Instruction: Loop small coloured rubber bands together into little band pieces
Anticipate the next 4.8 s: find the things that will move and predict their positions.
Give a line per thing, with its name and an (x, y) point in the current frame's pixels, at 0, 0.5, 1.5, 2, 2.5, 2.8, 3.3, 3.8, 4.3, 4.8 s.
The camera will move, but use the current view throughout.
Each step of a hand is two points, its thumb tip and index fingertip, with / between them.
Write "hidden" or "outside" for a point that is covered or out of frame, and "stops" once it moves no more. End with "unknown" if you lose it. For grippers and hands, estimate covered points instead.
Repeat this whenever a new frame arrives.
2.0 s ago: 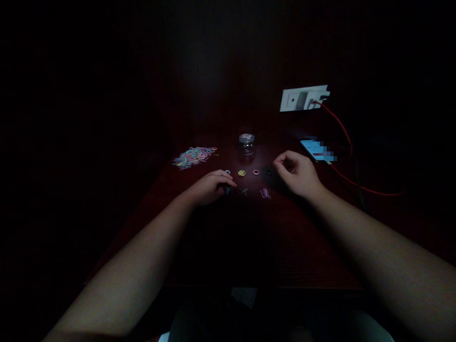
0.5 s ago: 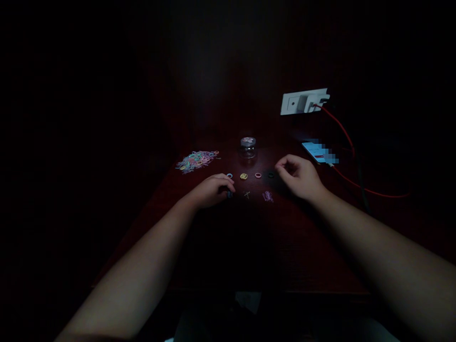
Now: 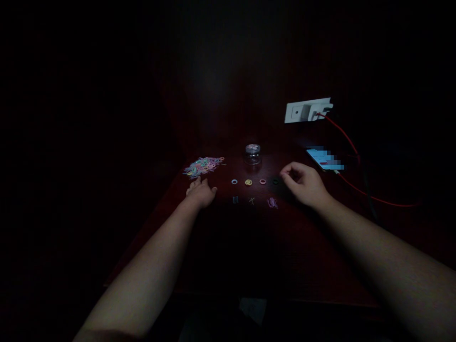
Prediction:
small purple band piece: hidden hidden hidden hidden hidden (193, 173) (260, 190) stops
left hand: (216, 188)/(208, 181) (209, 183)/(195, 179) (196, 178)/(196, 178) (198, 179)/(195, 177) (195, 177)/(198, 175) (196, 173)/(200, 170) (261, 193)/(259, 191) (260, 195)/(258, 193) (258, 195)/(257, 192) (257, 195)/(256, 195)
right hand: (282, 176)/(282, 178) (281, 175)/(282, 178) (280, 178)/(280, 180) (280, 178)/(280, 181) (279, 178)/(279, 181) (277, 180)/(277, 183) (264, 192)/(261, 192) (264, 196)/(262, 195) (264, 193)/(263, 194) (266, 192)/(264, 194)

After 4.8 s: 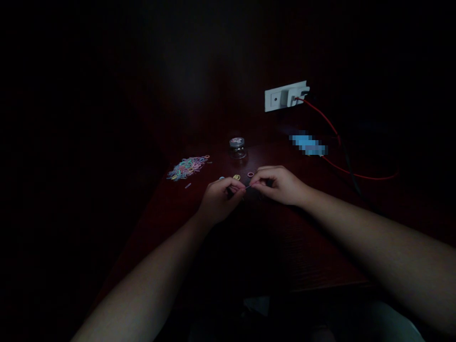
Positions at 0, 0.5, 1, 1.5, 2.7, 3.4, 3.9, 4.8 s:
small pink rubber band: (249, 186) (249, 190) (257, 175) (270, 167) (276, 169) stops
small purple band piece: (246, 187) (246, 190) (225, 178) (229, 185) (246, 194) stops
left hand: (244, 190)/(244, 191) (243, 191)/(243, 191) (223, 181)/(222, 181) (228, 188)/(227, 188) (242, 197)/(243, 195) stops
right hand: (253, 186)/(251, 188) (253, 191)/(250, 189) (260, 176)/(260, 178) (272, 162)/(266, 165) (251, 194)/(251, 194) (254, 189)/(254, 191) stops

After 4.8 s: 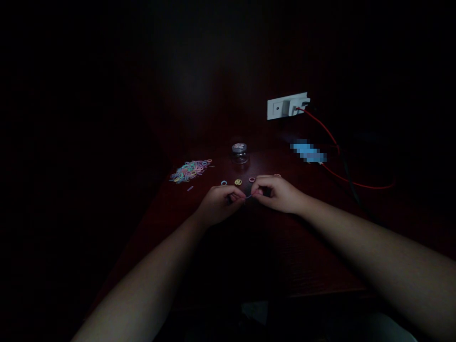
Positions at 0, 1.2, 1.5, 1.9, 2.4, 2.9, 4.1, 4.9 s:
small purple band piece: (249, 197) (262, 198) stops
left hand: (244, 201)/(245, 200) (243, 203)/(245, 202) (243, 204)/(247, 200) (252, 217)/(258, 207) (258, 223)/(265, 205) (254, 220)/(260, 206) (254, 219)/(262, 205) (193, 187)/(193, 189)
right hand: (255, 196)/(254, 198) (265, 194)/(265, 198) (267, 191)/(267, 195) (267, 195)/(267, 198) (263, 195)/(260, 198) (271, 194)/(268, 194) (267, 199)/(267, 201) (262, 188)/(267, 191)

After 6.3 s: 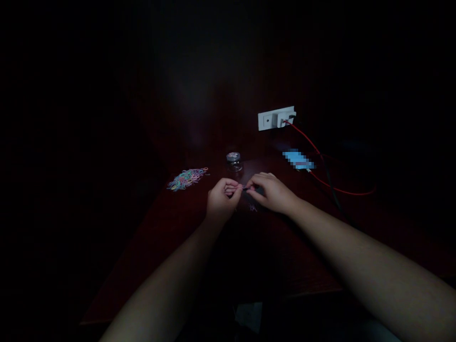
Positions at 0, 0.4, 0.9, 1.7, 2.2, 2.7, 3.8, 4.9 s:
left hand: (242, 188)/(237, 186) (244, 189)/(241, 187) (243, 191)/(242, 186) (243, 191)/(242, 187) (243, 194)/(247, 190) (244, 194)/(244, 193) stops

